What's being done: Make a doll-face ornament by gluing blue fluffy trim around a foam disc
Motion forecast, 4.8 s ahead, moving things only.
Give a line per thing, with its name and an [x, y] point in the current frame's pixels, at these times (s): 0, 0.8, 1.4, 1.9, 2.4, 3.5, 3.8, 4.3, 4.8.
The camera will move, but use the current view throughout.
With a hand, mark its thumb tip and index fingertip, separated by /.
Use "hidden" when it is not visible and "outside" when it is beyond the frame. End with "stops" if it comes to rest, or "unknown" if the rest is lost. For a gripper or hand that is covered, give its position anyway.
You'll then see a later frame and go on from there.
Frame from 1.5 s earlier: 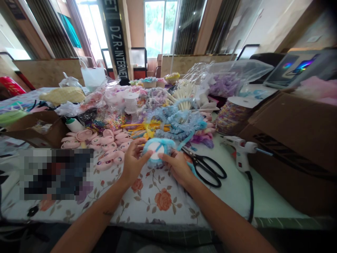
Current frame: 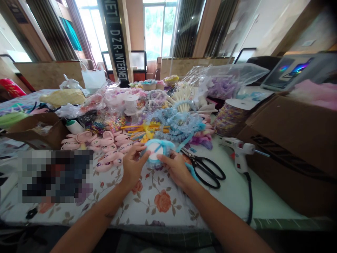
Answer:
white foam disc ornament with blue edging: [156, 152] [156, 152] [156, 153] [157, 153] [155, 154] [153, 152] [148, 148] [144, 144] [154, 149]
blue fluffy trim strip: [182, 147] [183, 147] [183, 148] [183, 148] [183, 148] [175, 149] [185, 174] [166, 180] [152, 188]
left hand: [149, 151]/[147, 148] [150, 152]/[149, 146] [152, 153]/[154, 144] [151, 153]/[153, 143] [153, 155]/[151, 144] [153, 157]/[153, 149] [149, 152]/[146, 144] [146, 150]/[137, 138] [152, 155]/[141, 151]
right hand: [158, 153]/[158, 151] [158, 155]/[158, 151] [158, 155]/[160, 152] [159, 155]/[159, 151] [158, 156]/[159, 153] [165, 152]/[162, 149] [173, 148]/[172, 148] [116, 204]/[115, 196] [157, 157]/[156, 141]

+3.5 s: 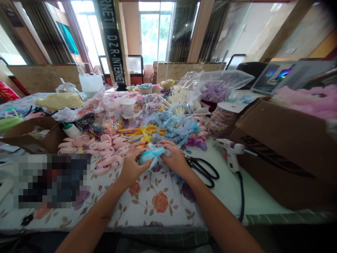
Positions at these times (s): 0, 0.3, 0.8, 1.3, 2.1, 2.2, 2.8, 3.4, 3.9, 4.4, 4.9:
white foam disc ornament with blue edging: [150, 154] [146, 150] [142, 147] [151, 151] [157, 154] [157, 154] [155, 154] [158, 155] [156, 156] stops
blue fluffy trim strip: [171, 150] [181, 175] [163, 180] [150, 189] stops
left hand: [151, 159]/[151, 151] [146, 154]/[144, 146] [143, 152]/[135, 141] [150, 157]/[139, 153] [150, 159]/[153, 152] [150, 159]/[154, 151] [147, 156]/[146, 147] [152, 162]/[154, 152] [148, 154]/[152, 150] [147, 153]/[148, 153] [148, 158]/[151, 155]
right hand: [162, 154]/[159, 151] [169, 149]/[169, 149] [115, 205]/[114, 197] [154, 158]/[153, 144] [156, 162]/[156, 152] [156, 163]/[155, 151] [155, 160]/[157, 151] [157, 164]/[155, 152] [156, 163]/[156, 153] [155, 163]/[154, 153] [155, 164]/[156, 156]

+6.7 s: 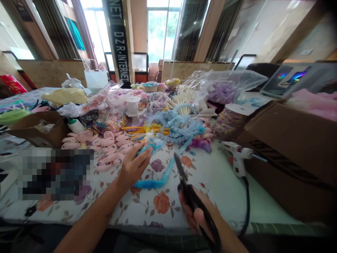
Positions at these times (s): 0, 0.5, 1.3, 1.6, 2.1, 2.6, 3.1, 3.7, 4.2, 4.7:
black-handled scissors: [190, 195] [177, 193] [176, 192] stops
left hand: [147, 156]/[152, 149] [148, 158]/[154, 152] [148, 159]/[155, 153] [148, 159]/[155, 153] [150, 160]/[157, 153] [149, 161]/[157, 154] stops
right hand: [196, 208]/[182, 202] [177, 193]/[174, 210] [173, 191]/[169, 209] [171, 192]/[169, 208] [168, 194]/[167, 208] [170, 192]/[170, 211] [170, 194]/[162, 207] [169, 193]/[168, 211] [169, 192]/[164, 206] [169, 193]/[165, 206]

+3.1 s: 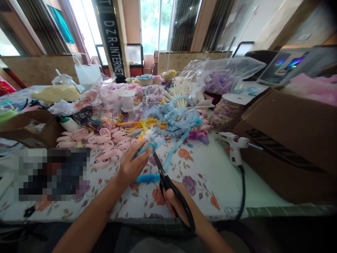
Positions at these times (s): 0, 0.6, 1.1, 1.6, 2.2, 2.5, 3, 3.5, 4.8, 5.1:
white foam disc ornament with blue edging: [150, 142] [149, 141] [150, 142] [150, 142] [149, 141] [140, 138] [143, 140] [139, 138] [160, 145] [159, 145]
blue fluffy trim strip: [153, 178] [153, 178] [153, 178] [153, 178] [155, 178] [154, 179] [155, 178] [161, 170] [162, 180] [161, 180]
black-handled scissors: [168, 186] [170, 185] [169, 185] [169, 185] [175, 183] [203, 176] [207, 165] stops
left hand: [146, 155]/[152, 148] [147, 155]/[153, 149] [147, 155]/[153, 150] [147, 155]/[154, 151] [145, 152]/[150, 145] [138, 142]/[135, 133] [142, 144]/[139, 135] [134, 138]/[127, 128] [150, 149]/[148, 142] [152, 151]/[151, 145]
right hand: [167, 187]/[161, 199] [166, 186]/[166, 203] [166, 185]/[162, 198] [167, 186]/[164, 198] [173, 185]/[177, 195] [199, 175]/[209, 184] [180, 163]/[179, 161] [132, 169]/[132, 169] [163, 151]/[163, 140] [161, 154]/[160, 142]

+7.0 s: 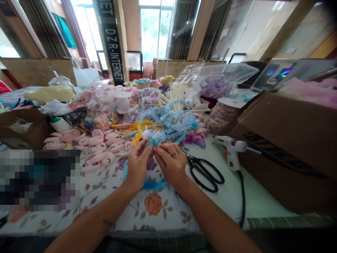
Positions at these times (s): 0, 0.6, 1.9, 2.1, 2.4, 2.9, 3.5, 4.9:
white hot glue gun: [232, 148] [232, 148] [232, 148] [232, 148] [233, 148] [197, 177] [187, 178] [186, 178]
right hand: [157, 151]/[152, 148] [159, 152]/[150, 146] [188, 143]/[184, 136] [240, 157]/[242, 153] [223, 156]/[228, 160] [183, 185]/[178, 181] [171, 181]/[170, 187] [173, 180]/[171, 192]

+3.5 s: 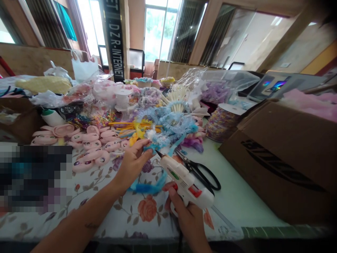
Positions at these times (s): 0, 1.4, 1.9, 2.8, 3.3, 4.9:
white foam disc ornament with blue edging: [156, 141] [156, 141] [156, 141] [156, 142] [156, 141] [146, 134]
white hot glue gun: [186, 184] [185, 183] [187, 183] [186, 184] [186, 184] [207, 185]
left hand: [152, 148]/[151, 141] [152, 149]/[151, 141] [152, 150]/[151, 141] [152, 149]/[151, 141] [152, 148]/[151, 140] [139, 138]/[137, 135]
right hand: [169, 186]/[166, 192] [170, 185]/[167, 197] [170, 185]/[168, 196] [169, 186]/[168, 195] [170, 186]/[169, 196] [192, 183]/[188, 181]

